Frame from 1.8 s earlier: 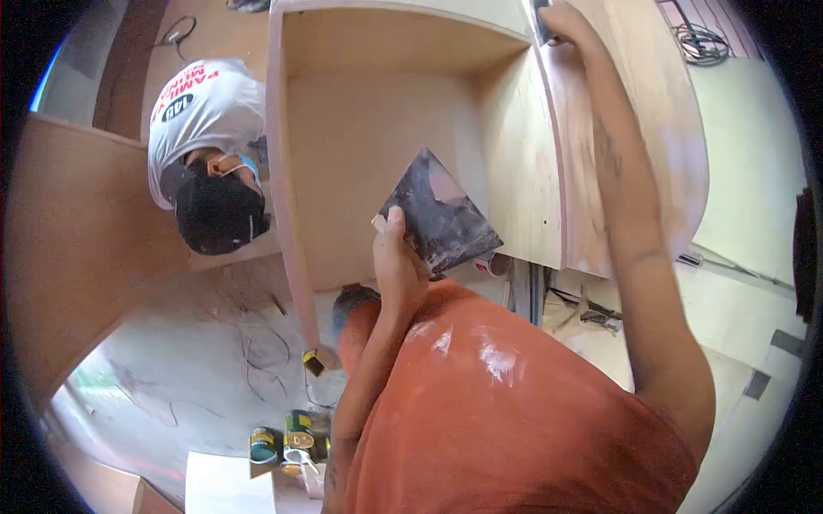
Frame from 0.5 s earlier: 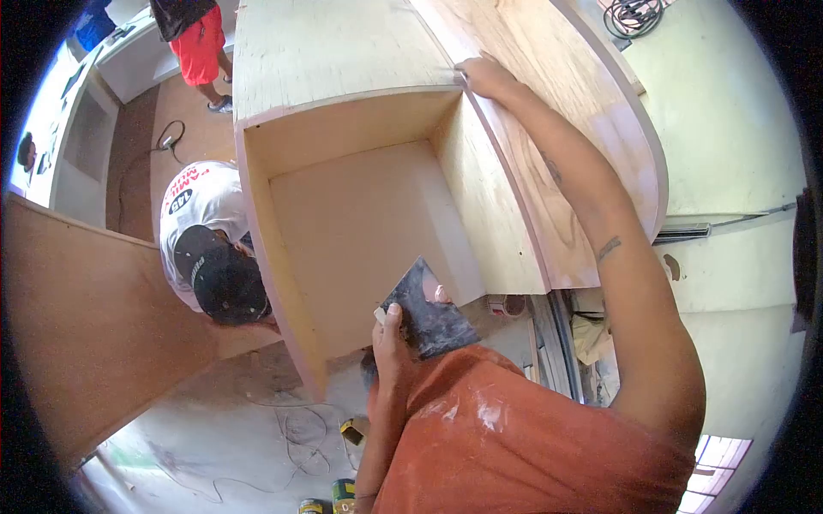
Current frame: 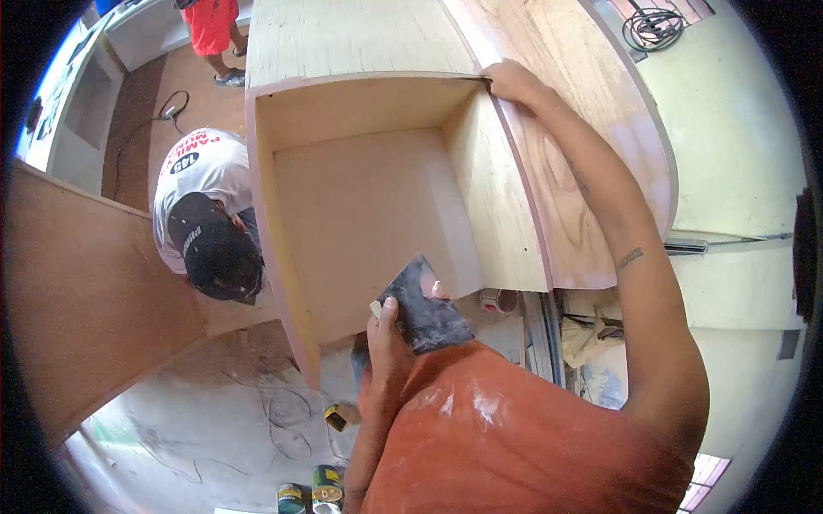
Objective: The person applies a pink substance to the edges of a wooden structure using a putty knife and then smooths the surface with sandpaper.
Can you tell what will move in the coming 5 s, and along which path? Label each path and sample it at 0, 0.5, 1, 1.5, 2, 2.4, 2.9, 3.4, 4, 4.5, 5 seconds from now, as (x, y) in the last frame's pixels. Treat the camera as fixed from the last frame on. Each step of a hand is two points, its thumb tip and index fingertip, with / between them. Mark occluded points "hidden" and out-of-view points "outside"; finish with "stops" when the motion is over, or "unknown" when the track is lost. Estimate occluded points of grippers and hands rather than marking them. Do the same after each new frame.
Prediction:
wide metal putty scraper: (423, 308) (419, 296) (432, 293) (437, 286) (447, 275) (482, 235) (506, 240) (388, 282) (407, 272) (416, 280) (413, 282)
smaller metal putty knife: (482, 80) (478, 78) (490, 109) (501, 140) (507, 158) (588, 236) (554, 113) (461, 14) (476, 44) (490, 74) (499, 96)
left hand: (388, 300)/(401, 291) (387, 288)/(399, 277) (398, 280)/(410, 272) (405, 268)/(420, 266) (415, 257)/(431, 256) (450, 216)/(469, 214) (469, 209)/(491, 212) (353, 265)/(375, 259) (374, 258)/(391, 253) (386, 267)/(401, 261) (385, 268)/(402, 263)
right hand: (494, 81)/(486, 79) (499, 86)/(488, 79) (514, 121)/(503, 112) (528, 154)/(512, 136) (534, 176)/(520, 155) (576, 222)/(566, 195) (561, 128)/(558, 121) (459, 14)/(473, 14) (475, 41)/(485, 44) (493, 71)/(500, 74) (502, 89)/(512, 92)

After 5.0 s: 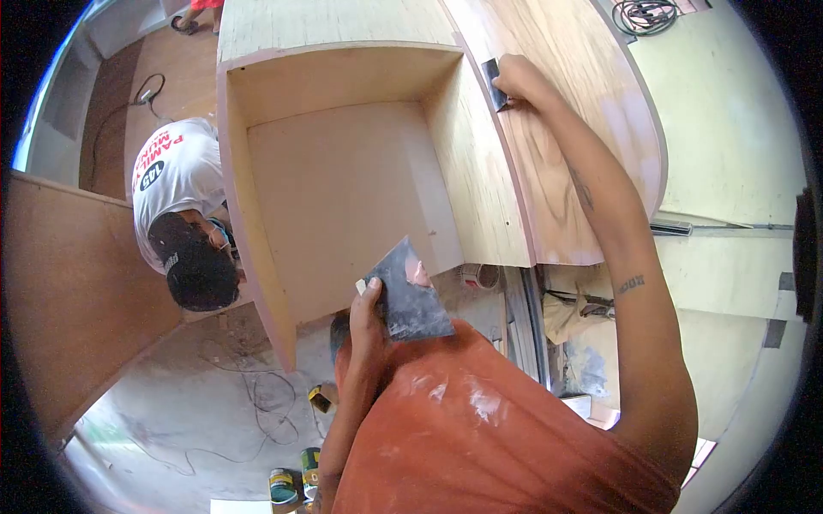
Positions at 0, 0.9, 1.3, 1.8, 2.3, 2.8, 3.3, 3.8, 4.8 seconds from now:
wide metal putty scraper: (406, 294) (499, 224) (478, 246) (416, 289) (390, 292) (392, 295) (389, 308) (393, 325) (405, 292)
smaller metal putty knife: (495, 84) (540, 237) (541, 269) (487, 31) (468, 26) (470, 45) (479, 74) (507, 123) (505, 153)
left hand: (376, 282)/(393, 273) (456, 201)/(481, 194) (430, 231)/(449, 219) (372, 272)/(392, 262) (350, 283)/(370, 272) (353, 286)/(372, 273) (346, 300)/(367, 285) (352, 315)/(370, 298) (364, 271)/(385, 258)
right hand: (499, 76)/(509, 80) (556, 217)/(543, 214) (535, 280)/(532, 255) (489, 38)/(483, 35) (475, 30)/(469, 35) (479, 50)/(476, 57) (492, 82)/(488, 89) (519, 115)/(511, 117) (513, 155)/(519, 143)

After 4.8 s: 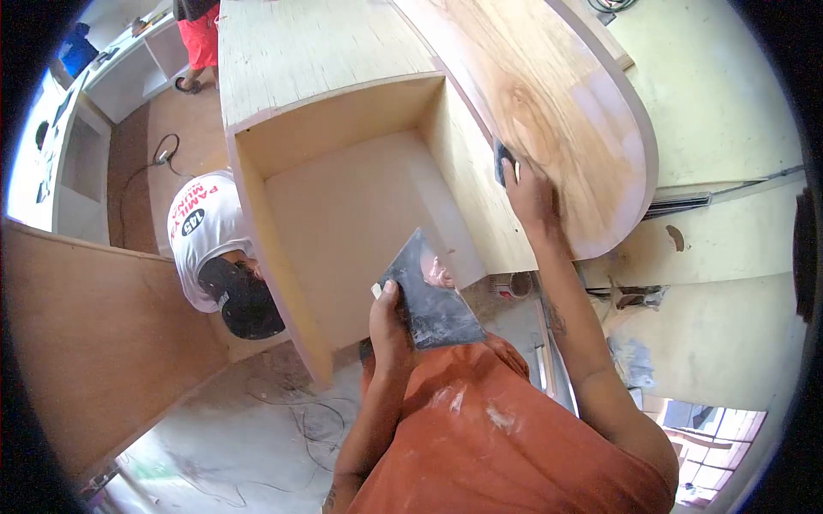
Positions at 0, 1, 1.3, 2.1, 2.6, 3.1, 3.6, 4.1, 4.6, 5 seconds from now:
wide metal putty scraper: (428, 297) (412, 301) (412, 263) (422, 334) (425, 349) (490, 338) (519, 405) (471, 449) (390, 459) (369, 444)
smaller metal putty knife: (503, 162) (467, 109) (484, 195) (490, 281) (454, 304) (531, 316) (576, 330) (500, 399) (476, 427) (421, 286)
left hand: (390, 282)/(408, 270) (378, 293)/(394, 281) (376, 258)/(398, 244) (394, 326)/(405, 309) (400, 339)/(412, 326) (464, 335)/(473, 319) (506, 413)/(498, 398) (433, 461)/(434, 429) (395, 483)/(383, 469) (380, 474)/(374, 461)
right hand: (509, 163)/(513, 151) (466, 100)/(473, 100) (500, 213)/(496, 193) (498, 271)/(500, 271) (461, 299)/(458, 290) (538, 318)/(534, 306) (596, 324)/(583, 330) (482, 422)/(492, 412) (497, 429)/(483, 417) (436, 301)/(410, 278)

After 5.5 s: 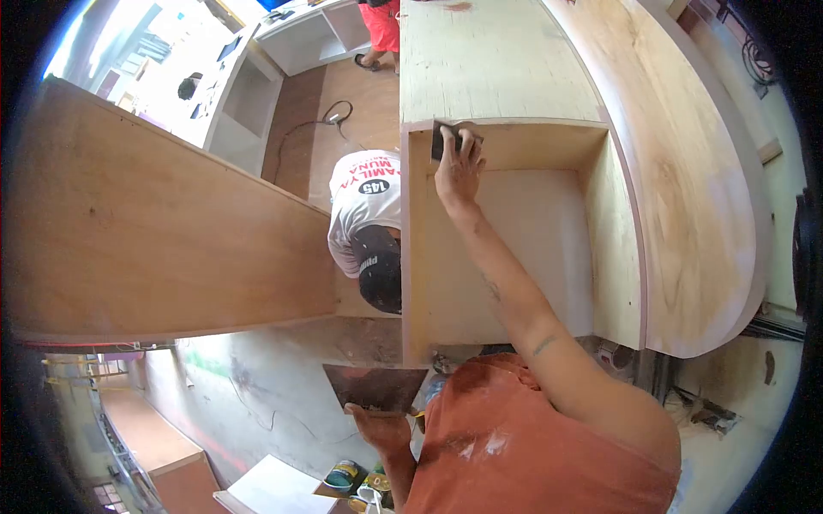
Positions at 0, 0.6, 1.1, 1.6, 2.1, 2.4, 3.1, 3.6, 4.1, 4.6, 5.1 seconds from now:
wide metal putty scraper: (374, 389) (344, 389) (362, 376) (369, 375) (366, 374) (369, 373) (400, 270) (392, 226) (467, 320) (471, 333) (476, 334)
smaller metal putty knife: (447, 140) (443, 139) (466, 159) (460, 144) (482, 150) (532, 131) (447, 156) (493, 224) (471, 127) (500, 128) (546, 130)
left hand: (343, 408)/(363, 381) (312, 407)/(331, 381) (331, 395)/(346, 367) (382, 384)/(353, 374) (369, 382)/(346, 375) (342, 383)/(347, 365) (367, 273)/(387, 256) (372, 258)/(358, 246) (450, 329)/(447, 313) (455, 344)/(459, 358) (440, 339)/(447, 335)
right hand: (453, 156)/(450, 129) (451, 151)/(453, 128) (467, 172)/(476, 141) (475, 154)/(474, 136) (490, 165)/(497, 140) (527, 141)/(535, 124) (444, 173)/(424, 147) (507, 210)/(503, 195) (489, 125)/(468, 119) (520, 127)/(496, 127) (569, 141)/(545, 131)

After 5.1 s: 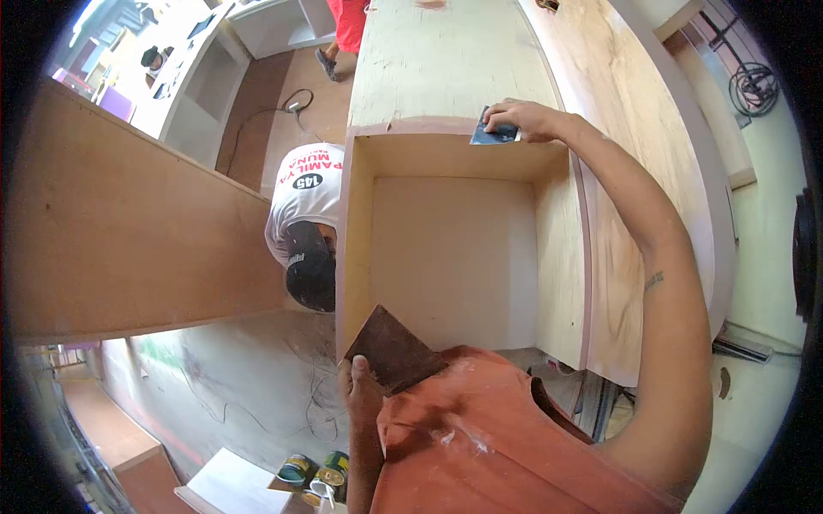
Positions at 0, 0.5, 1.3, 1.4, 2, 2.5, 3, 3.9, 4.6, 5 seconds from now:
wide metal putty scraper: (391, 352) (374, 265) (358, 346) (363, 344) (382, 319) (417, 259) (410, 351) (422, 387) (397, 404) (413, 394)
smaller metal putty knife: (492, 130) (435, 265) (412, 120) (433, 116) (504, 125) (451, 249) (507, 160) (506, 238) (428, 281) (467, 352)
left hand: (350, 355)/(361, 350) (343, 269)/(361, 252) (316, 341)/(332, 322) (320, 339)/(336, 318) (340, 309)/(358, 288) (378, 254)/(398, 240) (378, 342)/(385, 322) (393, 382)/(397, 358) (368, 400)/(382, 378) (381, 392)/(388, 370)
right hand: (519, 143)/(490, 131) (424, 251)/(405, 226) (432, 126)/(409, 120) (457, 123)/(431, 120) (527, 123)/(503, 121) (445, 262)/(438, 243) (493, 172)/(516, 162) (487, 242)/(509, 229) (428, 293)/(430, 279) (472, 363)/(468, 348)

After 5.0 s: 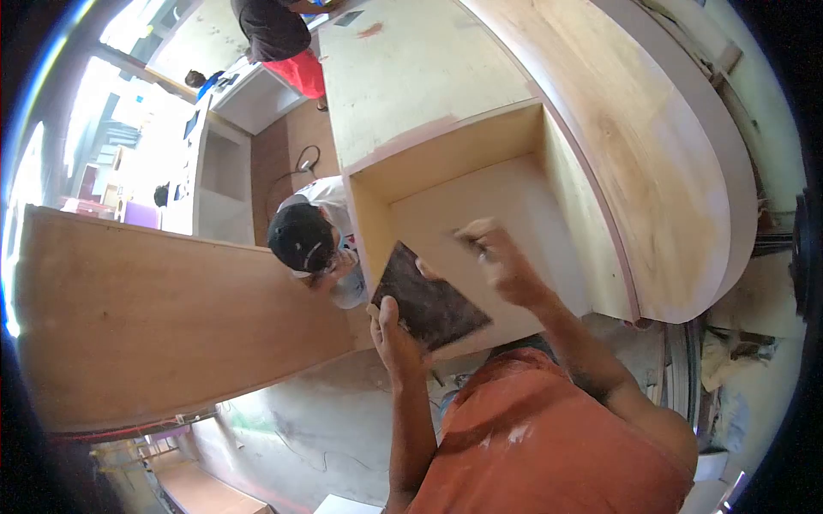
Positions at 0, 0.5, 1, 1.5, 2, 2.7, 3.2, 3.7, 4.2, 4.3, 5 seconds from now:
wide metal putty scraper: (423, 301) (429, 305) (424, 355) (403, 361) (398, 360) (393, 347) (393, 344) (393, 344) (397, 334) (400, 336) (407, 364)
smaller metal putty knife: (468, 242) (471, 250) (468, 106) (464, 110) (461, 101) (428, 118) (438, 116) (415, 116) (435, 109) (431, 107) (455, 90)
left hand: (380, 299)/(392, 284) (415, 313)/(413, 304) (385, 358)/(398, 356) (362, 365)/(376, 357) (358, 367)/(371, 358) (355, 353)/(367, 345) (354, 348)/(371, 339) (355, 349)/(368, 339) (351, 336)/(365, 326) (355, 337)/(368, 329) (366, 371)/(378, 356)
right hand: (479, 254)/(466, 236) (483, 236)/(473, 240) (472, 125)/(476, 103) (466, 114)/(472, 103) (466, 118)/(472, 99) (441, 123)/(441, 112) (446, 125)/(448, 109) (424, 117)/(429, 106) (456, 98)/(434, 103) (454, 100)/(432, 107) (474, 73)/(452, 89)

